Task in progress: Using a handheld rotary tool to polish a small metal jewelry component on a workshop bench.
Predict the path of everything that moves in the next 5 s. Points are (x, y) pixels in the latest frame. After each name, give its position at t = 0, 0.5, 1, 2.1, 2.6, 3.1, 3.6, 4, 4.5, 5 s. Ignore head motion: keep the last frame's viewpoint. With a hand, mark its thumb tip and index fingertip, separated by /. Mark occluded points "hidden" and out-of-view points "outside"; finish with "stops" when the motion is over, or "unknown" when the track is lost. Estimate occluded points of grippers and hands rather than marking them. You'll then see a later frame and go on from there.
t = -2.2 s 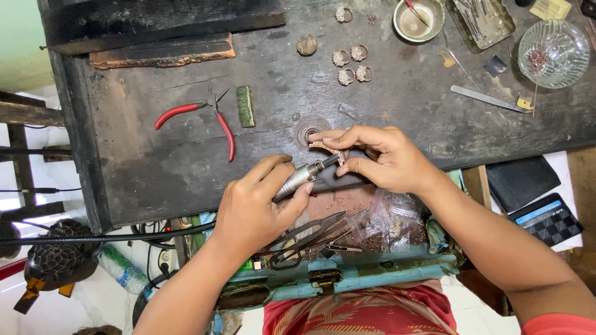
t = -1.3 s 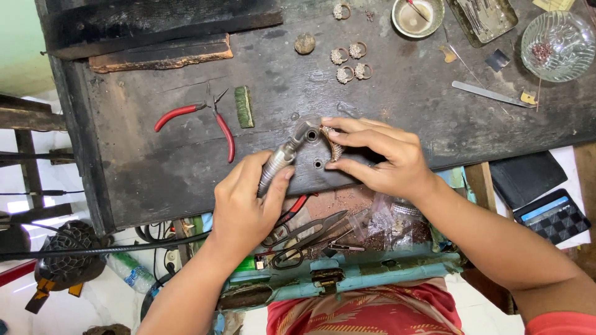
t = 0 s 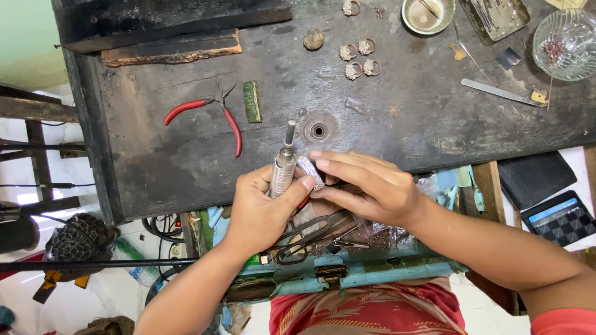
silver rotary tool handpiece: (283, 171) (278, 170) (291, 173) (310, 172) (312, 173) (310, 172) (311, 172) (311, 171) (304, 166) (315, 170)
curved jeweled metal bracelet piece: (309, 171) (304, 172) (314, 175) (348, 138) (347, 138) (345, 139) (344, 140) (345, 141) (346, 140) (345, 135)
left hand: (308, 179)/(305, 183) (300, 178)/(302, 185) (306, 181)/(307, 185) (316, 181)/(309, 167) (319, 182)/(309, 169) (317, 183)/(307, 170) (318, 183)/(308, 168) (317, 183)/(305, 168) (311, 176)/(302, 158) (317, 182)/(309, 164)
right hand: (316, 189)/(317, 164) (315, 187)/(319, 168) (318, 185)/(305, 158) (348, 159)/(333, 128) (348, 157)/(334, 129) (348, 159)/(331, 130) (348, 157)/(331, 127) (348, 157)/(331, 129) (345, 160)/(330, 131) (345, 158)/(332, 123)

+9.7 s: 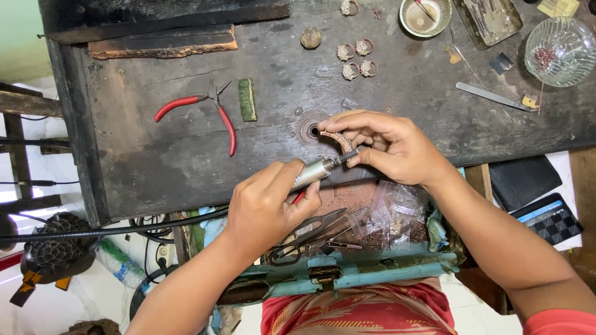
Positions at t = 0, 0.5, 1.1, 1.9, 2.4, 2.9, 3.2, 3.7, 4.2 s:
silver rotary tool handpiece: (312, 173) (306, 171) (303, 167) (307, 166) (304, 164) (307, 169) stops

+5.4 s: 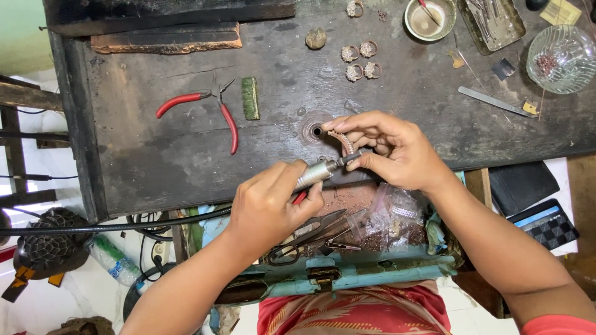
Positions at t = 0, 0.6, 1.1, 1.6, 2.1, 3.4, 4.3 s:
silver rotary tool handpiece: (314, 174) (311, 173) (306, 170) (304, 167) (310, 171) (301, 165) (300, 171)
left hand: (319, 183)/(306, 171) (316, 181)/(303, 171) (311, 178)/(298, 167) (310, 175)/(298, 166) (316, 179)/(303, 168) (306, 174)/(294, 164) (304, 177)/(292, 170)
right hand: (342, 167)/(337, 129) (343, 164)/(335, 130) (344, 164)/(334, 132) (344, 165)/(334, 133) (342, 166)/(335, 127) (342, 161)/(349, 118) (339, 162)/(342, 124)

